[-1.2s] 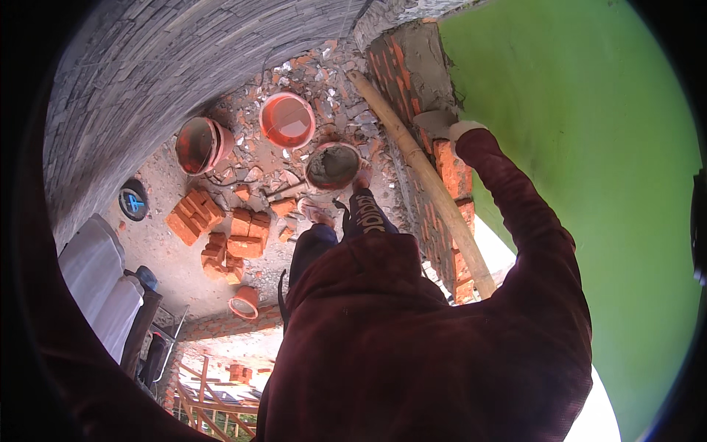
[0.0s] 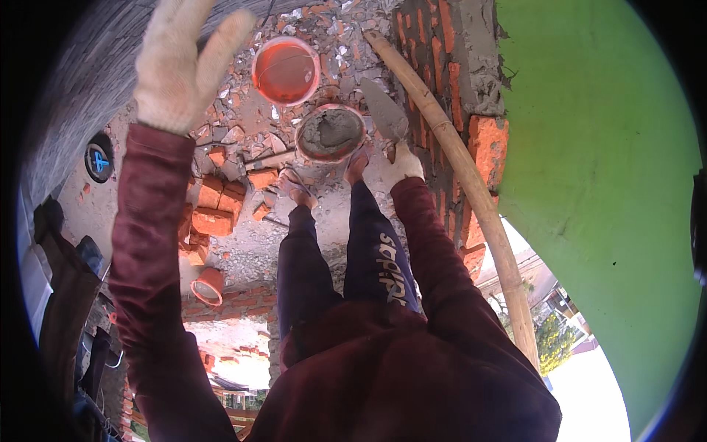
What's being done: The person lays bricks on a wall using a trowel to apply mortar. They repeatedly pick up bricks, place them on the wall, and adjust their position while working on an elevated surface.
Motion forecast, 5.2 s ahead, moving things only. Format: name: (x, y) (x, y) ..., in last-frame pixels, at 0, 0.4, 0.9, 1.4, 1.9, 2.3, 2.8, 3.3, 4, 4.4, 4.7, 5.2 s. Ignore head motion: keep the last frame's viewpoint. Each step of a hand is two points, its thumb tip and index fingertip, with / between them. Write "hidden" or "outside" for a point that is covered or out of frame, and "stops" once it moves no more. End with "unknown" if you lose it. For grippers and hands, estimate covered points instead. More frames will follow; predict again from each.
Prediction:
steel trowel with wooden handle: (387, 114) (348, 127) (322, 135) (354, 151) (487, 50) (488, 42) (430, 10) (467, 87) (369, 133) (354, 188) (327, 200) (340, 180)
orange clay brick: (212, 221) (212, 221) (212, 221) (212, 221) (212, 221) (212, 221) (212, 221) (212, 221) (199, 231) (233, 211) (353, 105) (478, 68)
right hand: (374, 155)/(386, 147) (356, 149)/(361, 144) (323, 162)/(326, 161) (360, 189)/(360, 180) (467, 94)/(480, 88) (491, 64)/(484, 75) (409, 39)/(425, 38) (431, 118)/(440, 117) (367, 173)/(378, 164) (345, 225)/(350, 225) (317, 235)/(324, 236) (327, 217)/(331, 218)

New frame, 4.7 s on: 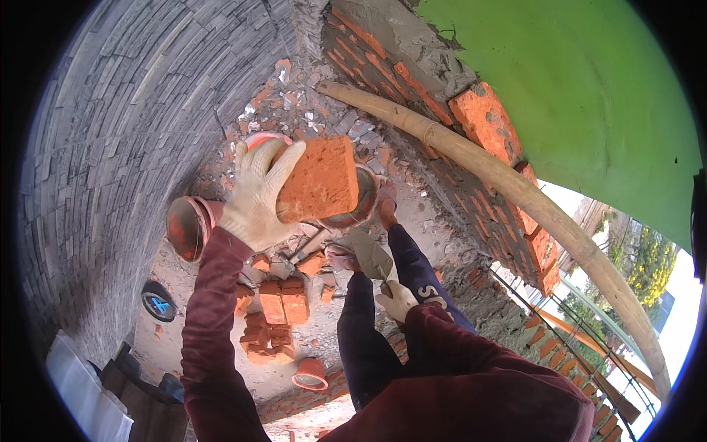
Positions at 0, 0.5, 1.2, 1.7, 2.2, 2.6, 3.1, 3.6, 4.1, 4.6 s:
steel trowel with wooden handle: (373, 259) (374, 236) (375, 238) (387, 224) (494, 44) (469, 41) (493, 28) (455, 56) (458, 46) (505, 47)
orange clay brick: (315, 179) (424, 50) (435, 53) (430, 49) (426, 39) (422, 39) (427, 38) (432, 36) (432, 37) (419, 36)
left hand: (296, 213)/(298, 146) (377, 51)/(442, 49) (386, 48)/(444, 51) (388, 46)/(435, 52) (434, 85)/(385, 68) (440, 89)/(390, 64) (436, 84)/(384, 70) (438, 80)/(382, 56) (434, 83)/(380, 57) (414, 87)/(390, 69)
right hand: (378, 296)/(387, 292) (377, 278)/(383, 275) (379, 279)/(384, 277) (397, 276)/(401, 263) (489, 117)/(509, 90) (467, 103)/(481, 88) (493, 93)/(502, 77) (451, 104)/(461, 96) (454, 98)/(462, 98) (495, 100)/(500, 96)

